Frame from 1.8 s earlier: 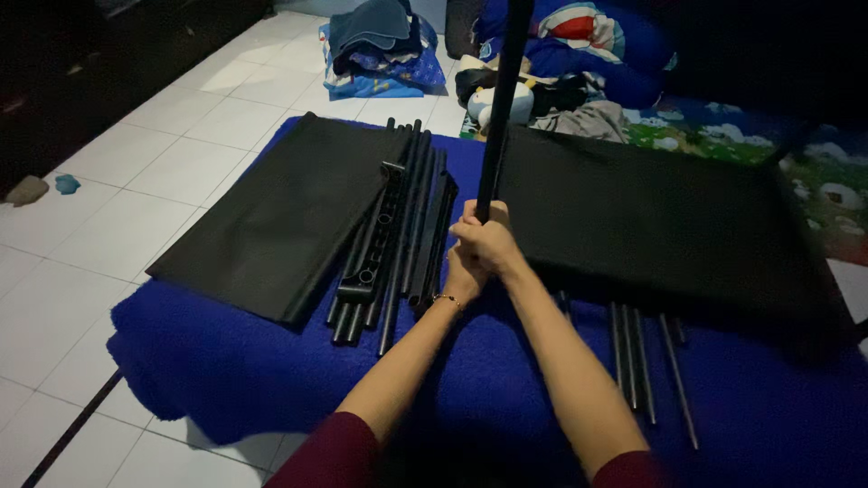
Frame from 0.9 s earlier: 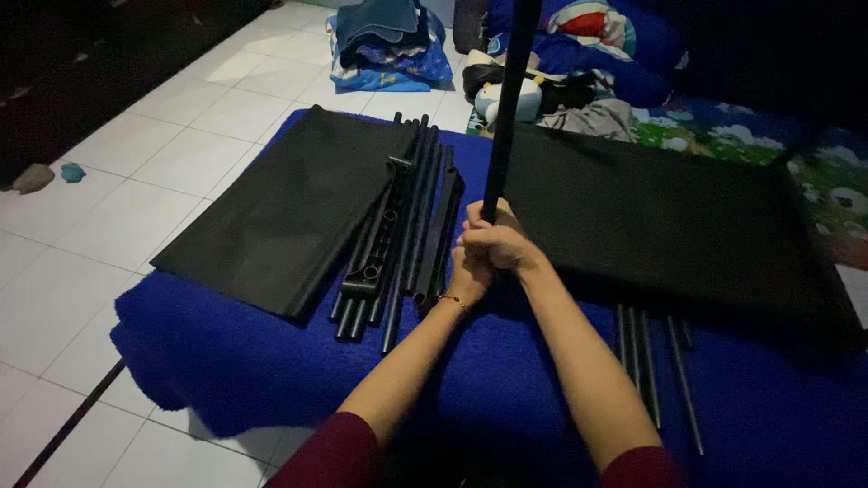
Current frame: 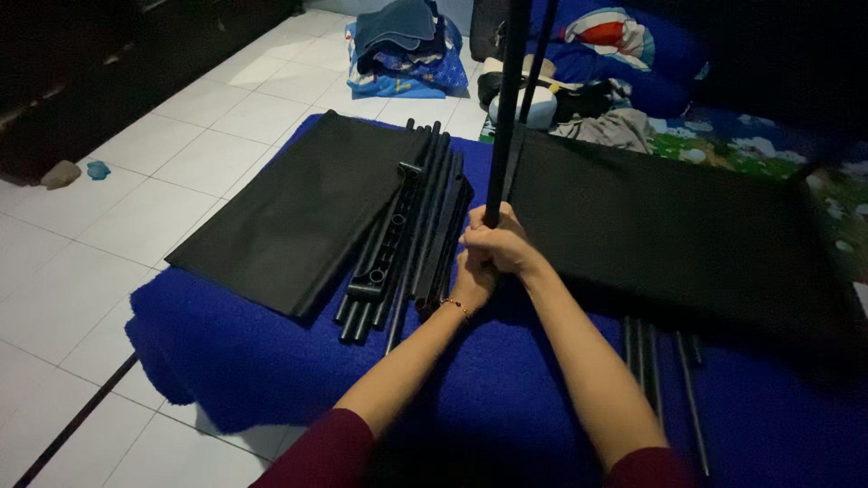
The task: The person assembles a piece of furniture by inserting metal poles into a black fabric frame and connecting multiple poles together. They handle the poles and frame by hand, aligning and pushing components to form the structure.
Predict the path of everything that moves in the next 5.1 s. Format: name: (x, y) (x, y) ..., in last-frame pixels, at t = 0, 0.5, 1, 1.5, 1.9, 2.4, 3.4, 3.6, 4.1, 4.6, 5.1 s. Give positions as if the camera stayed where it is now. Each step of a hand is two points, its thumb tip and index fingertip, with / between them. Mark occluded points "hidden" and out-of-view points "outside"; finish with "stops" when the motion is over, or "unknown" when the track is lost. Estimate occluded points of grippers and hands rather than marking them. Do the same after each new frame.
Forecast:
black metal pole: (507, 108) (529, 110) (508, 104) (511, 101) (507, 110) (524, 114) (537, 111) (547, 113) (513, 100) (553, 108) (508, 107)
right hand: (465, 236)/(488, 235) (481, 215)/(482, 224) (467, 223)/(476, 233) (465, 240)/(488, 238) (466, 200)/(476, 239) (479, 198)/(481, 221) (471, 218)/(482, 235) (478, 212)/(485, 231) (461, 240)/(491, 239) (477, 217)/(486, 231) (464, 242)/(490, 238)

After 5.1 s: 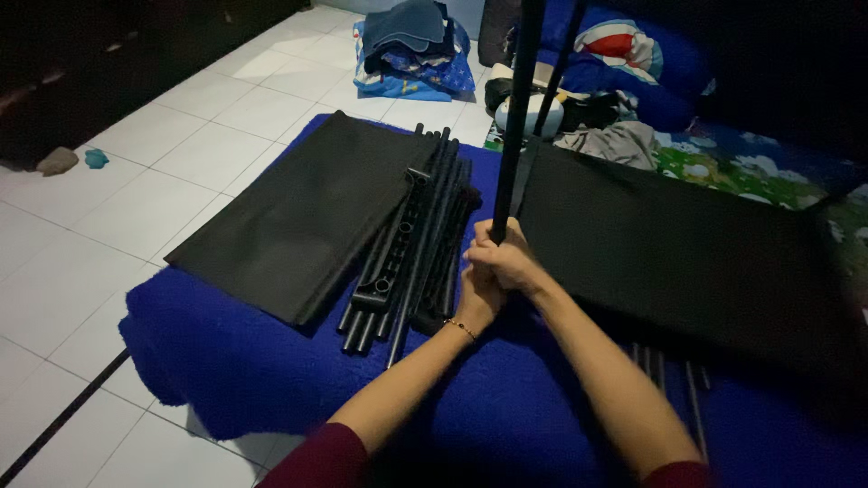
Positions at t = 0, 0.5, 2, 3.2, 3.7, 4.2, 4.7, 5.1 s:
black metal pole: (517, 119) (547, 116) (515, 129) (470, 94) (474, 132) (401, 208) (417, 230) (420, 227)
left hand: (503, 268)/(504, 258) (504, 265)/(499, 253) (509, 218)/(507, 239) (481, 135)/(480, 187) (457, 225)/(452, 247) (389, 254)/(373, 261) (421, 273)/(409, 277) (458, 236)/(440, 221)
right hand: (468, 254)/(494, 251) (478, 233)/(489, 247) (477, 295)/(482, 250) (479, 297)/(490, 266) (475, 291)/(485, 255) stops

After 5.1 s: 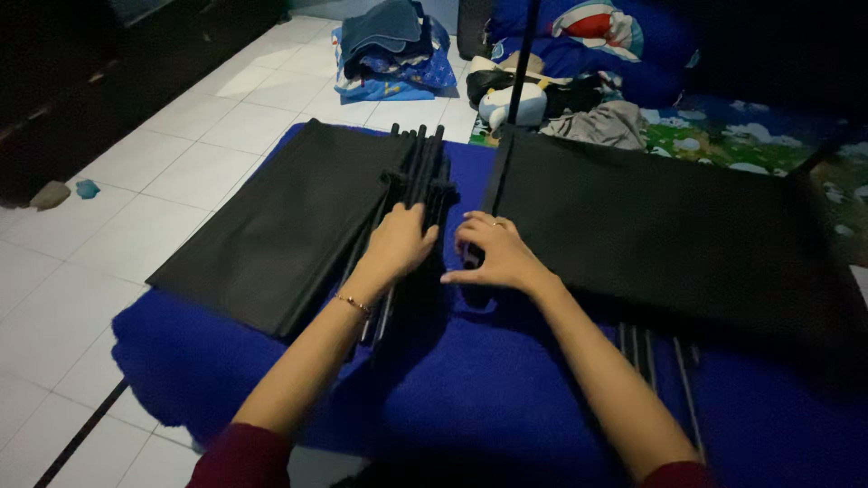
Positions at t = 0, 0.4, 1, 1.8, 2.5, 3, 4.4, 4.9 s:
black metal pole: (525, 52) (525, 52) outside (533, 0) outside outside outside outside
black fabric shelf frame: (656, 237) (657, 250) (653, 194) stops
left hand: (435, 231)/(417, 218) (498, 160)/(480, 139) (506, 154)/(497, 137) (507, 164)/(500, 157) (510, 168)/(502, 155) (503, 164)/(499, 154) (508, 175)/(505, 171) (509, 156)/(506, 142)
right hand: (447, 282)/(460, 247) (513, 130)/(525, 122) (490, 93)/(489, 110) (487, 105)/(490, 130) (496, 83)/(494, 105) (478, 104)/(500, 107) (482, 99)/(496, 110) (469, 88)/(493, 92)

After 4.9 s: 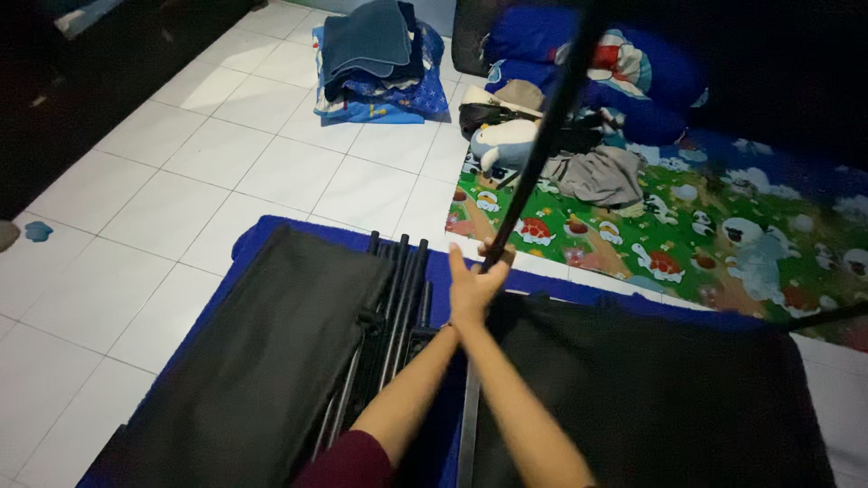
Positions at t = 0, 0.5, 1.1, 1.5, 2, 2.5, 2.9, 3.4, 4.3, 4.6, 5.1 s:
black metal pole: (548, 136) (520, 129) (537, 129) (552, 133) (565, 130) (525, 117) (563, 123) (480, 126) (495, 125) (542, 137) (515, 120)
black fabric shelf frame: (640, 407) (640, 407) (640, 407) (640, 407) (640, 407) (640, 407) (640, 407) (640, 407) (640, 421) (633, 426) (636, 418)
left hand: (499, 277)/(496, 257) (493, 280)/(493, 270) (493, 283)/(492, 268) (504, 281)/(506, 264) (500, 281)/(494, 260) (496, 281)/(493, 269) (502, 279)/(499, 264) (493, 284)/(496, 272) (500, 282)/(492, 282) stops
right hand: (457, 247)/(484, 251) (471, 264)/(497, 257) (467, 235)/(481, 263) (494, 228)/(488, 258) (474, 244)/(487, 259) (476, 224)/(480, 248) (473, 229)/(485, 249) (459, 232)/(472, 242) (468, 247)/(493, 243) (457, 244)/(486, 249) (473, 247)/(499, 246)

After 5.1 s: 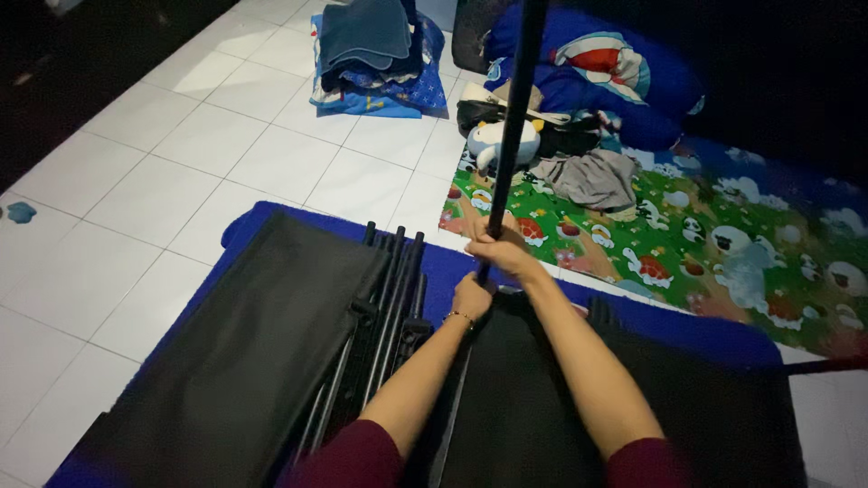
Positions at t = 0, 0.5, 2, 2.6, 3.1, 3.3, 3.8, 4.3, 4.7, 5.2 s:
black metal pole: (515, 122) (541, 136) (580, 140) (527, 131) (576, 143) (540, 142) (502, 232) (370, 352) (365, 341) (365, 346)
black fabric shelf frame: (621, 423) (618, 429) (616, 429) (621, 425) (621, 431) (623, 427) (637, 456) outside outside (624, 487)
left hand: (493, 282)/(483, 280) (493, 286)/(484, 282) (498, 286)/(491, 277) (496, 288)/(488, 282) (495, 291)/(486, 285) (493, 288)/(484, 284) (453, 269)/(462, 271) (379, 350)/(362, 327) (375, 365)/(358, 348) (460, 363)/(436, 332)
right hand: (467, 247)/(494, 247) (474, 231)/(486, 244) (457, 258)/(487, 255) (474, 271)/(498, 257) (470, 247)/(483, 264) (474, 225)/(494, 232) (464, 305)/(461, 310) (385, 436)/(387, 406) (565, 452)/(568, 436) outside

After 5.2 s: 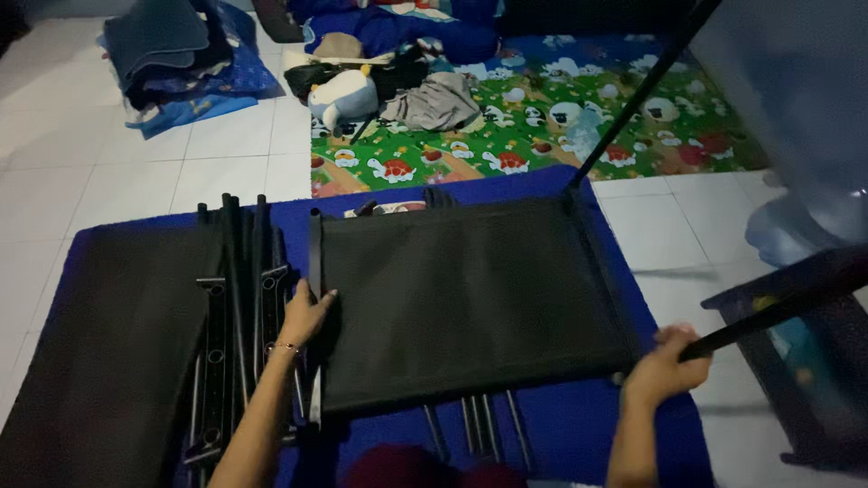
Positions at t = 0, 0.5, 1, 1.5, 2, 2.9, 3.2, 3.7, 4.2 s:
black fabric shelf frame: (464, 305) (370, 291) (268, 303) (206, 318) (220, 316) stops
black metal pole: (800, 304) (713, 256) (531, 182) (490, 179) (486, 185) (498, 193) (480, 186) (456, 187) (457, 184)
left hand: (337, 290)/(307, 275) (194, 303)/(181, 299) (109, 315)/(78, 306) (307, 323)/(298, 272) (440, 343)/(446, 302) (444, 346)/(453, 305) (439, 370)/(452, 317) (439, 335)/(443, 306) (438, 369)/(451, 321)
right hand: (686, 319)/(687, 337) (609, 286)/(601, 316) (442, 320)/(438, 343) (419, 337)/(422, 329) (406, 300)/(421, 323) (418, 305)/(424, 330) (414, 333)/(444, 333) (389, 313)/(409, 324) (408, 346)/(440, 334)

